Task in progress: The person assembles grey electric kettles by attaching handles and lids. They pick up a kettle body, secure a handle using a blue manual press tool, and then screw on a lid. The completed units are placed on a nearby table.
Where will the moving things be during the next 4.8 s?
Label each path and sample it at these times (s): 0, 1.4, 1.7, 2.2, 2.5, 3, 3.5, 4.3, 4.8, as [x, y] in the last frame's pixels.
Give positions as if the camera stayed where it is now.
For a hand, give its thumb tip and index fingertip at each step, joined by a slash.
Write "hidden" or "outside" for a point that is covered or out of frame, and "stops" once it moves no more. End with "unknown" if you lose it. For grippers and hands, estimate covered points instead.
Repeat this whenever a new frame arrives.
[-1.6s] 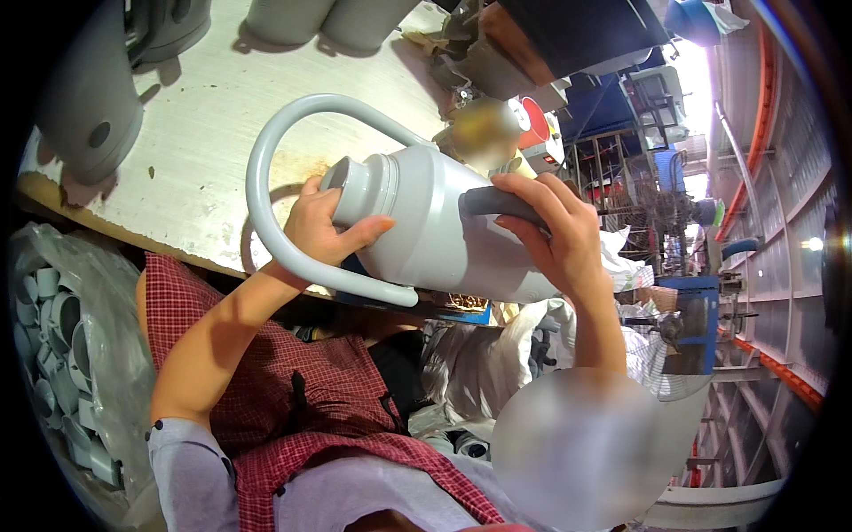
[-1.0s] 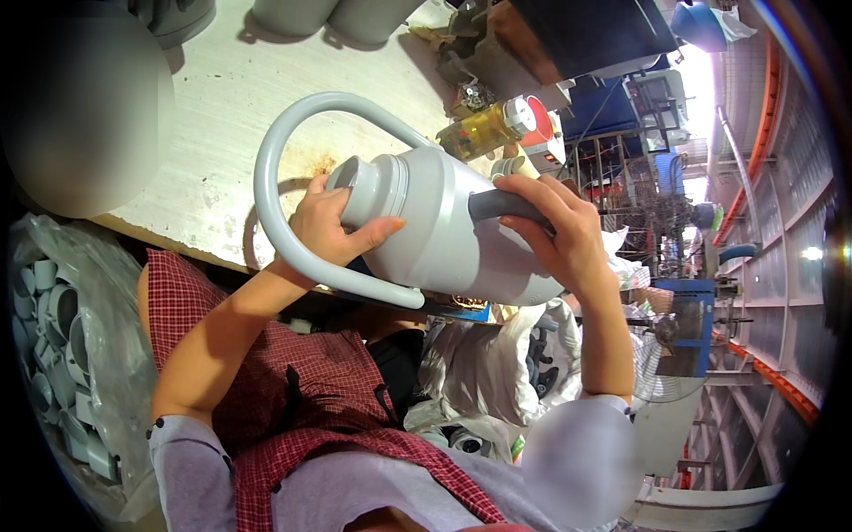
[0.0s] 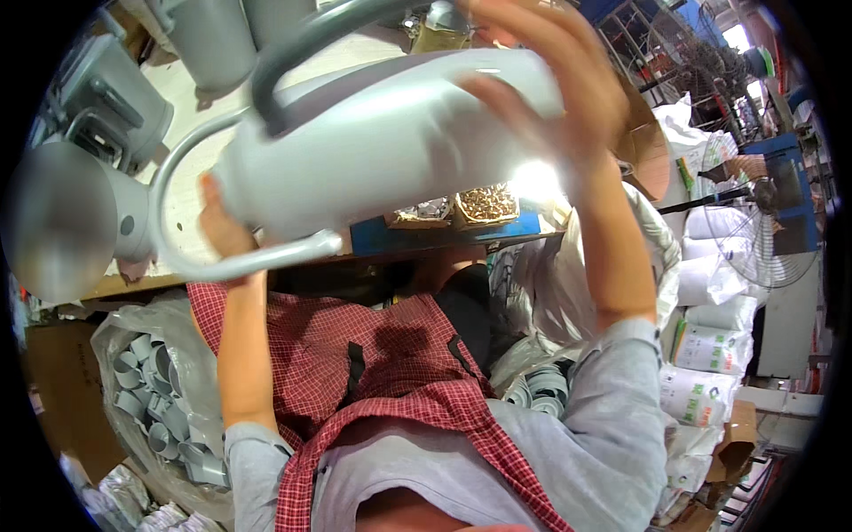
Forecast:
grey kettle body with loop handle: [379, 146] [254, 260] [246, 270] [260, 262] [258, 256] [266, 244] [305, 189] [297, 196] [301, 197]
dark grey side handle: [319, 33] [129, 210] [122, 219] [145, 203] [144, 205] [152, 180] [244, 104] [223, 121] [225, 125]
left hand: [208, 177]/[237, 171] [134, 359]/[142, 332] [134, 377]/[139, 342] [140, 362]/[149, 334] [141, 358]/[151, 330] [131, 343]/[142, 314] [149, 262]/[179, 240] [142, 247]/[173, 236] [141, 252]/[166, 240]
right hand: [459, 77]/[482, 43] [372, 124]/[369, 116] [420, 211]/[412, 203] [423, 204]/[425, 200] [430, 194]/[420, 178] [409, 124]/[391, 99] [451, 159]/[455, 140] [355, 87]/[343, 60] [356, 108]/[351, 68]

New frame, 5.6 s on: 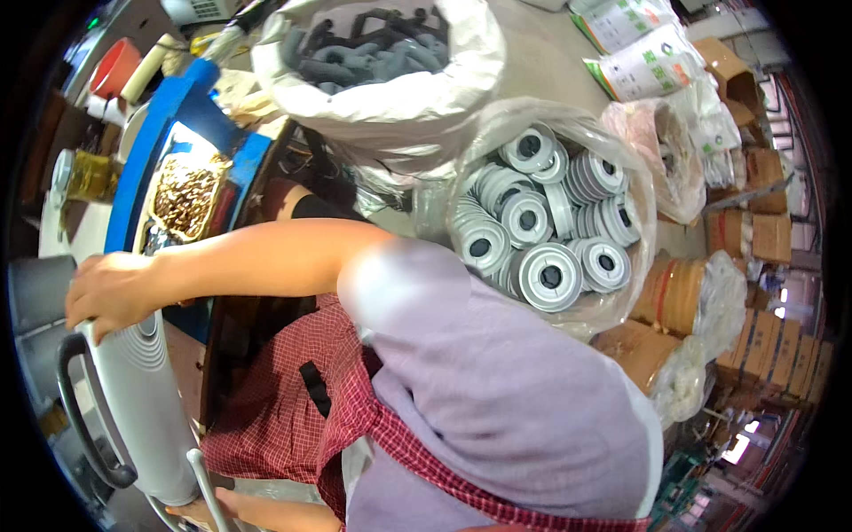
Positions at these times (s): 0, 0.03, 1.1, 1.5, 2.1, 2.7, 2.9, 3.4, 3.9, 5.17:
grey kettle body with loop handle: [140, 399] [139, 394] [239, 446] [229, 508] outside [245, 508] outside outside [113, 513] [103, 485]
grey kettle body with loop handle: [58, 377] [58, 377] [58, 377] [58, 377] [58, 377] [58, 377] [58, 377] [58, 377] [58, 377] [280, 410]
dark grey side handle: [75, 415] [72, 413] [187, 513] [193, 527] outside outside outside [121, 497] [93, 455] [91, 453]
round grey screw-on lid: hidden hidden [424, 223] [169, 452] [172, 466] [179, 397] [163, 460] hidden hidden hidden
left hand: [151, 420]/[154, 400] [151, 418]/[154, 398] outside/[253, 524] [282, 528]/[272, 511] outside outside outside unknown
right hand: [94, 356]/[70, 331] [122, 321]/[96, 293] [449, 227]/[428, 198] [241, 461]/[166, 451] [258, 476]/[180, 470] [143, 485]/[127, 436] [211, 476]/[166, 438] [133, 502]/[122, 484] [92, 459]/[99, 451] [164, 464]/[139, 455]

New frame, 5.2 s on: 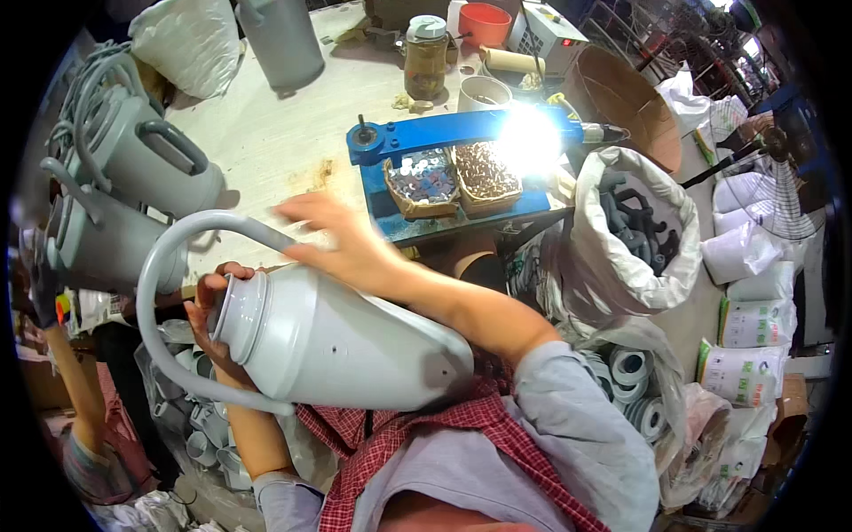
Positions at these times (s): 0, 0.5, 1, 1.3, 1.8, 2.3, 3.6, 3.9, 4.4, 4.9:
grey kettle body with loop handle: [346, 339] [351, 321] [344, 321] [339, 323] [327, 338] [300, 313] [283, 246] [290, 246] [291, 240] [453, 170]
left hand: [167, 308]/[203, 283] [223, 257]/[257, 275] [234, 288]/[234, 302] [236, 303]/[236, 310] [208, 324]/[211, 348] [167, 352]/[184, 333] [166, 324]/[180, 305] [171, 323]/[184, 306] [168, 312]/[183, 295] [306, 185]/[323, 188]
right hand: [278, 247]/[266, 210] [477, 171]/[474, 162] [377, 117]/[378, 115] [362, 121]/[371, 117] [429, 190]/[424, 179] [419, 152]/[408, 135] [372, 117]/[368, 103] [370, 122]/[364, 106] [384, 133]/[382, 102] [571, 152]/[567, 145]

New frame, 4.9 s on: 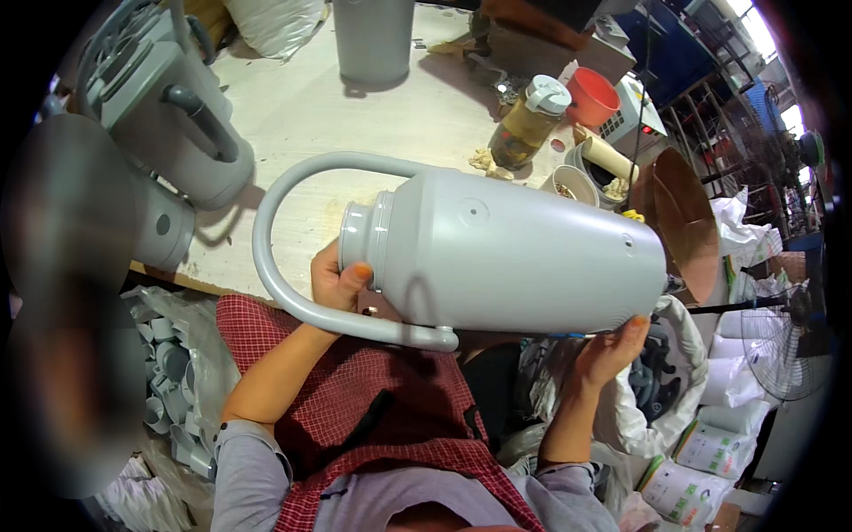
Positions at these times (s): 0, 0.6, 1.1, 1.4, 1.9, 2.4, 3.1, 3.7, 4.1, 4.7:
grey kettle body with loop handle: [506, 255] [503, 259] [459, 235] [464, 233] [482, 238] [497, 252] [474, 256] [469, 258] [462, 257] [454, 237]
dark grey side handle: hidden hidden hidden hidden [700, 349] [599, 204] [495, 210] [494, 210] [498, 210] [449, 147]
left hand: [353, 264]/[368, 257] [355, 275]/[368, 263] [297, 232]/[319, 211] [301, 220]/[324, 205] [320, 228]/[329, 234] [385, 262]/[388, 249] [400, 259]/[399, 241] [401, 258]/[399, 239] [399, 261]/[399, 241] [314, 204]/[344, 215]
right hand: [636, 314]/[635, 300] [628, 308]/[625, 299] [642, 349]/[651, 336] [639, 348]/[636, 336] [699, 349]/[724, 344] [628, 234]/[618, 183] [503, 228]/[483, 183] [499, 228]/[482, 186] [500, 231]/[486, 189] [413, 191]/[447, 137]

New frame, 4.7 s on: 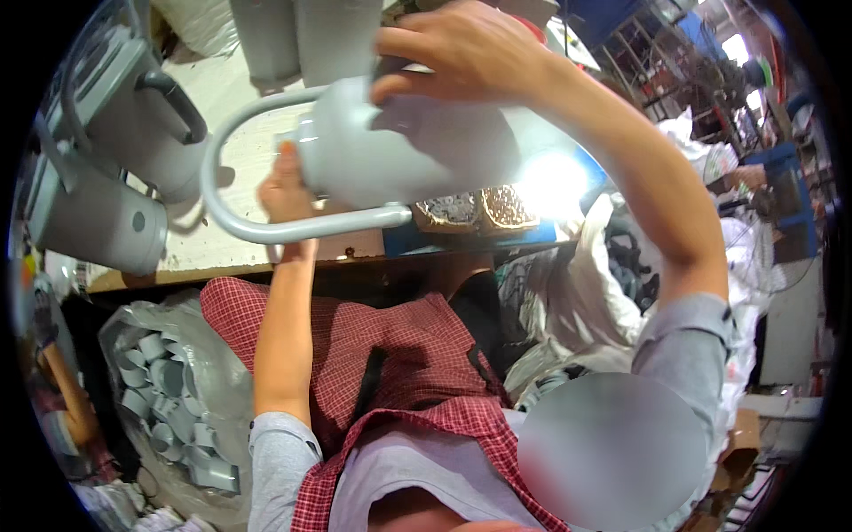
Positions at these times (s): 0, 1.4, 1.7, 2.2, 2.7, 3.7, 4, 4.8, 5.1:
grey kettle body with loop handle: [419, 144] [252, 273] [264, 270] [266, 269] [263, 281] [273, 282] [288, 265] [356, 187] [353, 189]
dark grey side handle: [406, 60] [120, 221] [136, 219] [129, 214] [127, 222] [141, 229] [168, 205] [308, 99] [305, 107]
left hand: [288, 149]/[315, 159] [151, 363]/[158, 342] [156, 364]/[162, 343] [155, 363]/[159, 341] [159, 375]/[159, 353] [165, 374]/[167, 351] [160, 365]/[168, 338] [179, 260]/[207, 240] [184, 255]/[214, 245]
right hand: [383, 95]/[403, 56] [462, 199]/[460, 197] [427, 122]/[426, 116] [412, 129]/[417, 125] [428, 202]/[416, 191] [473, 195]/[464, 189] [442, 122]/[436, 115] [490, 164]/[503, 124] [480, 165]/[491, 122]

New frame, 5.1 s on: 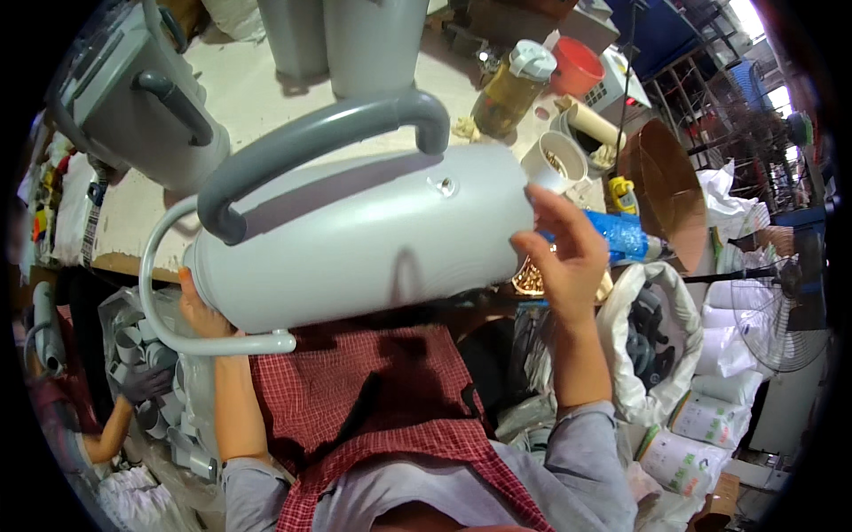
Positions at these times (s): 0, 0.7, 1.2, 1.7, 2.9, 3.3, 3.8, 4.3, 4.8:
grey kettle body with loop handle: [359, 239] [341, 240] [339, 249] [307, 210] [380, 352] [378, 381] [270, 404] [215, 412] [80, 229]
grey kettle body with loop handle: [375, 45] [375, 45] [375, 45] [375, 45] [375, 45] [375, 45] [375, 45] [375, 45] [377, 23]
dark grey side handle: [313, 133] [280, 144] [313, 139] [299, 96] [328, 239] [278, 272] [134, 284] [335, 462] [118, 174]
round grey screw-on lid: hidden hidden hidden hidden [576, 422] [555, 405] [452, 437] [359, 329] hidden
left hand: [178, 273]/[211, 262] [161, 264]/[196, 253] [165, 264]/[194, 260] [215, 221]/[233, 223] [229, 333]/[255, 326] [196, 344]/[222, 332] [144, 378]/[161, 360] [79, 429]/[81, 404] unknown
right hand: [511, 236]/[535, 185] [454, 163]/[444, 113] [440, 173]/[437, 126] [381, 145]/[388, 112] [560, 456]/[603, 422] [503, 464]/[564, 419] [413, 482]/[446, 446] [263, 267]/[284, 279] outside

